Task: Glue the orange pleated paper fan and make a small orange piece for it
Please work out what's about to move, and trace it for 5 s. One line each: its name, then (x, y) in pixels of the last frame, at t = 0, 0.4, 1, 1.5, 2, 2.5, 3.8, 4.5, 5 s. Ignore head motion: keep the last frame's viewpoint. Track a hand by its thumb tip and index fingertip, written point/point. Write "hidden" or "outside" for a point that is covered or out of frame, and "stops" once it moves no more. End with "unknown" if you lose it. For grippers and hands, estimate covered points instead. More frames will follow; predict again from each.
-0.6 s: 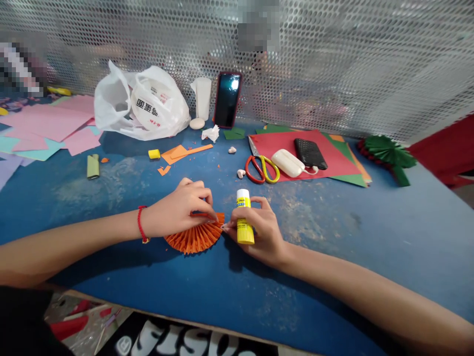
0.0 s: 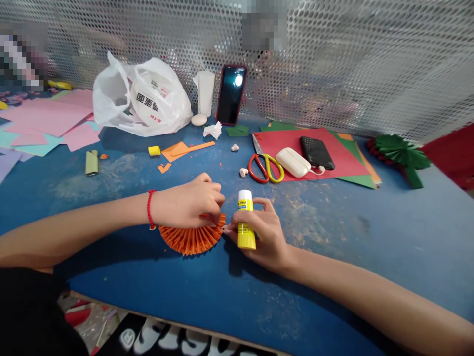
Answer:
orange pleated paper fan: (193, 235) (193, 236) (192, 235) (193, 230) (191, 237) (192, 238) (202, 237) (204, 210) hidden
yellow glue stick: (246, 221) (250, 214) (249, 218) (252, 217) (258, 216) (256, 219) (270, 195) (274, 187) (264, 201)
left hand: (220, 223)/(207, 226) (218, 222)/(206, 227) (220, 222)/(208, 225) (219, 222)/(214, 224) (219, 223)/(215, 224) (222, 226)/(215, 229) (188, 249)/(236, 240) (184, 206)/(225, 220) unknown
right hand: (231, 226)/(232, 226) (236, 229)/(234, 219) (232, 231)/(233, 221) (230, 234)/(233, 222) (232, 226)/(239, 219) (231, 227)/(239, 222) (278, 212)/(261, 202) (268, 200)/(255, 193) (277, 215)/(257, 208)

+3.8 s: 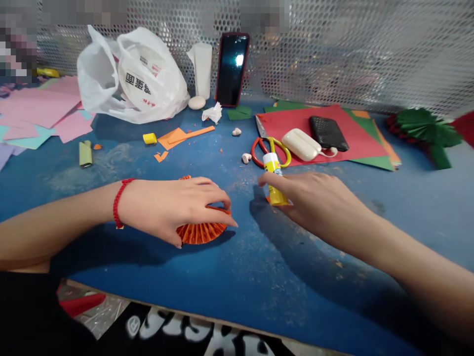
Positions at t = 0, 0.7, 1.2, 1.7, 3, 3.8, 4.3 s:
orange pleated paper fan: (201, 226) (204, 198) hidden hidden (193, 167) stops
yellow glue stick: (275, 180) (280, 171) (268, 186) (268, 178) (260, 192) (250, 201) (245, 205)
small orange paper piece: hidden (260, 206) (260, 206) (260, 206) (237, 211) hidden hidden
left hand: (188, 238)/(237, 228) (181, 194)/(225, 208) unknown
right hand: (284, 198)/(265, 188) (273, 186)/(259, 178) (283, 202)/(261, 195) (274, 196)/(254, 187) (245, 201)/(245, 201) (236, 213)/(242, 208) (233, 218)/(234, 208)

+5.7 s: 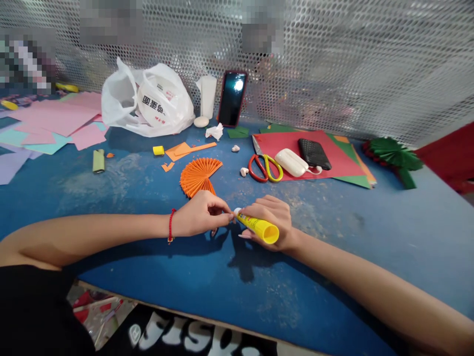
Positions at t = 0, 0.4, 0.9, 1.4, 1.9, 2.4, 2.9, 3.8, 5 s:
yellow glue stick: (257, 225) (258, 224) (280, 189) (259, 204) (258, 207) (270, 219) (266, 231) (267, 208) (267, 207)
left hand: (235, 218)/(233, 224) (232, 217)/(232, 226) (230, 219)/(240, 210) (221, 227)/(234, 225) (221, 226)/(230, 226) (233, 214)/(230, 211) (232, 217)/(229, 218) (228, 228)/(229, 224) (235, 230)/(234, 222)
right hand: (241, 235)/(241, 217) (241, 232)/(243, 216) (270, 188)/(263, 186) (244, 209)/(246, 214) (243, 212)/(245, 214) (254, 227)/(249, 211) (245, 241)/(243, 216) (252, 213)/(249, 204) (253, 212)/(248, 210)

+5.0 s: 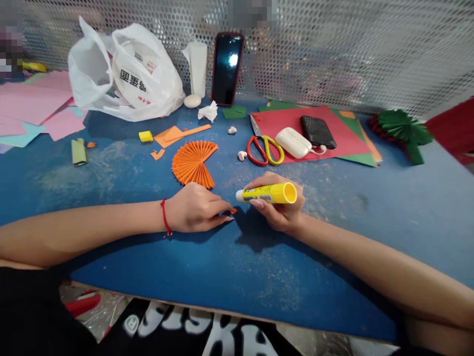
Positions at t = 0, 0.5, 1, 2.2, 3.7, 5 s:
yellow glue stick: (268, 194) (268, 192) (268, 191) (256, 194) (235, 198) (267, 212)
left hand: (233, 219)/(232, 210) (234, 213)/(232, 211) (231, 209)/(233, 203) (224, 204)/(220, 204) (218, 185)/(222, 185) (233, 202)/(228, 208)
right hand: (252, 200)/(247, 197) (252, 198)/(248, 193) (253, 197)/(247, 194) (241, 205)/(240, 201) (221, 213)/(228, 207) (254, 228)/(243, 207)

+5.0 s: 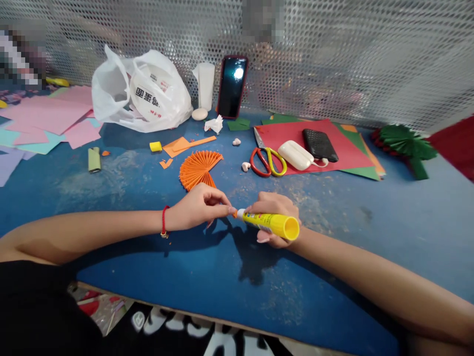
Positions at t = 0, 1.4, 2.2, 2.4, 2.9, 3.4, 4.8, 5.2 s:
orange pleated paper fan: (199, 170) (199, 170) (199, 170) (199, 170) (199, 170) (199, 170) (209, 201) (211, 206)
yellow glue stick: (270, 223) (256, 257) (268, 187) (270, 184) (264, 181) (266, 181) (266, 188) (266, 187)
small orange paper piece: (235, 214) (230, 226) (232, 225) (230, 212) (230, 208) (227, 199) (228, 204) (231, 203)
left hand: (237, 212)/(232, 217) (232, 229)/(225, 229) (233, 223)/(226, 226) (230, 211)/(226, 216) (226, 211)/(227, 212) (213, 176)/(220, 155) (217, 202)/(198, 185) (216, 201)/(210, 190)
right hand: (257, 238)/(247, 217) (233, 272)/(239, 241) (252, 199)/(253, 188) (245, 204)/(260, 190) (237, 209)/(259, 185) (237, 201)/(258, 183) (238, 207)/(254, 193) (238, 206)/(254, 192)

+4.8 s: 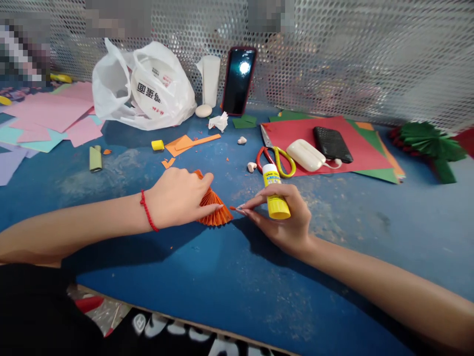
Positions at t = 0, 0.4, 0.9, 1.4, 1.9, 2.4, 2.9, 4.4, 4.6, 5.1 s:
orange pleated paper fan: (212, 206) (214, 212) (215, 212) (213, 213) (208, 213) (209, 213) (212, 206) (210, 204) (211, 201) (223, 195)
yellow glue stick: (275, 192) (275, 191) (267, 197) (262, 196) (262, 197) (263, 192) (270, 183) (266, 199) (268, 193) (265, 187)
left hand: (221, 205)/(201, 186) (220, 204)/(214, 192) (223, 202)/(216, 198) (226, 205)/(222, 205) (228, 205)/(225, 207) (229, 203)/(223, 207) (230, 195)/(225, 200) (214, 187)/(222, 175) (190, 193)/(215, 168) (211, 192)/(214, 180)
right hand: (243, 211)/(261, 197) (243, 211)/(261, 196) (241, 213)/(251, 200) (239, 214)/(246, 199) (239, 214)/(246, 199) (239, 214)/(248, 194) (243, 213)/(254, 192) (251, 206)/(252, 202) (249, 203)/(254, 194) (242, 206)/(250, 191)

